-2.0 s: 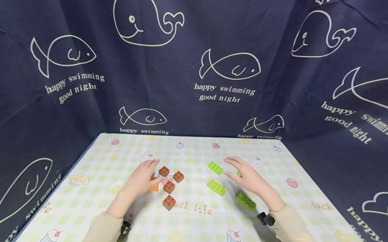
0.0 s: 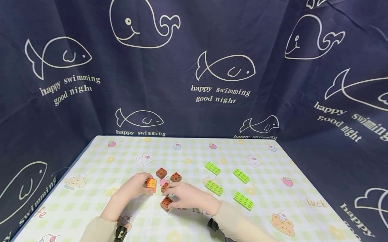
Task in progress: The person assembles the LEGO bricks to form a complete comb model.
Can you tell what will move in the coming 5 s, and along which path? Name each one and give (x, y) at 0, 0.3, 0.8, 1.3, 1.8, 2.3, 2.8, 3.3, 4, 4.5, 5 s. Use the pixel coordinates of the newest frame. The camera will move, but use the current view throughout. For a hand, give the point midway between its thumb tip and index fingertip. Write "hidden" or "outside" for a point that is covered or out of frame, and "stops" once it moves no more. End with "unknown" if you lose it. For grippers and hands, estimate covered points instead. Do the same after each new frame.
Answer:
orange square brick: (152, 185) (152, 185) (152, 186) (153, 185) (160, 183) (168, 182) (178, 183) (187, 186) (197, 190) stops
brown square brick: (167, 204) (168, 204) (168, 204) (174, 197) (185, 192) (196, 190) (204, 188) (208, 187) (212, 185) (209, 186) (206, 186)
left hand: (156, 188) (156, 188) (155, 188) (157, 188) (165, 184) (174, 184) (183, 187) (191, 189) (201, 193) stops
right hand: (168, 203) (167, 208) (169, 208) (175, 200) (187, 194) (198, 193) (207, 191) (211, 189) (215, 188) (212, 187) (208, 189)

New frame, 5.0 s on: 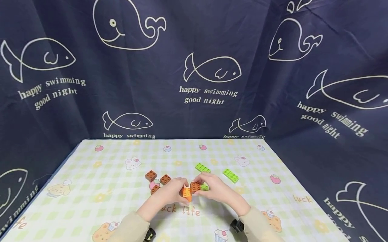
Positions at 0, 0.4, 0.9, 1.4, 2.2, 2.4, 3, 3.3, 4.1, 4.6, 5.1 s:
brown square brick: (195, 187) (190, 188) (188, 190) stops
right hand: (197, 189) (192, 189) (190, 191) (189, 193) (189, 193) (189, 193) (188, 192) (193, 184) (205, 186) (205, 190) (206, 190)

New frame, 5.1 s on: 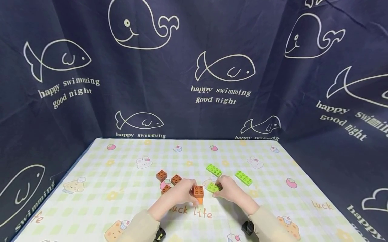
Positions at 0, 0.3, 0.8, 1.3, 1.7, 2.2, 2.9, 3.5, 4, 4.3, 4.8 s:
lime green flat brick: (214, 188) (214, 188) (217, 183) (218, 179) (218, 179) (214, 184) (207, 187) (206, 190) stops
right hand: (217, 192) (217, 191) (219, 183) (221, 179) (220, 179) (214, 182) (209, 186) (206, 189) stops

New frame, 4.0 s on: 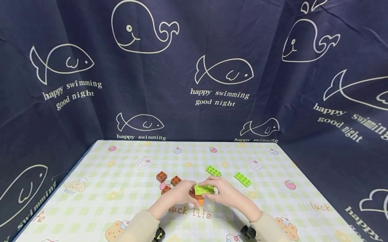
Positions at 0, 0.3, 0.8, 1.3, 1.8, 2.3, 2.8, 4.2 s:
left hand: (202, 201) (202, 201) (202, 200) (202, 201) (202, 201) (202, 201) (203, 201) (193, 191)

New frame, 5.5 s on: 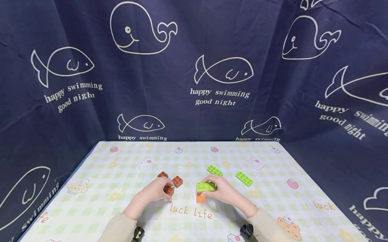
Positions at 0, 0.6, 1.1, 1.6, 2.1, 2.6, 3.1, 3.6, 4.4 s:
brown square brick: (169, 190) (168, 191) (169, 190) (172, 186) (179, 183) (185, 182) (191, 181) (195, 182) (198, 183)
left hand: (176, 194) (172, 195) (174, 193) (178, 189) (185, 185) (190, 184) (196, 184) (201, 184) (205, 185)

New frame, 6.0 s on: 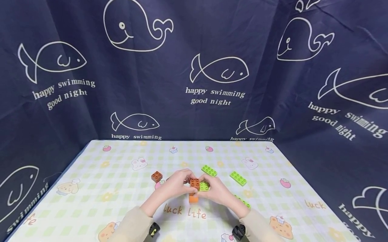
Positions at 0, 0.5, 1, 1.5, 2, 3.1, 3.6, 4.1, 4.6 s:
right hand: (199, 191) (198, 191) (198, 190) (200, 191) (211, 191) (228, 195) (236, 200) (241, 206) (241, 206)

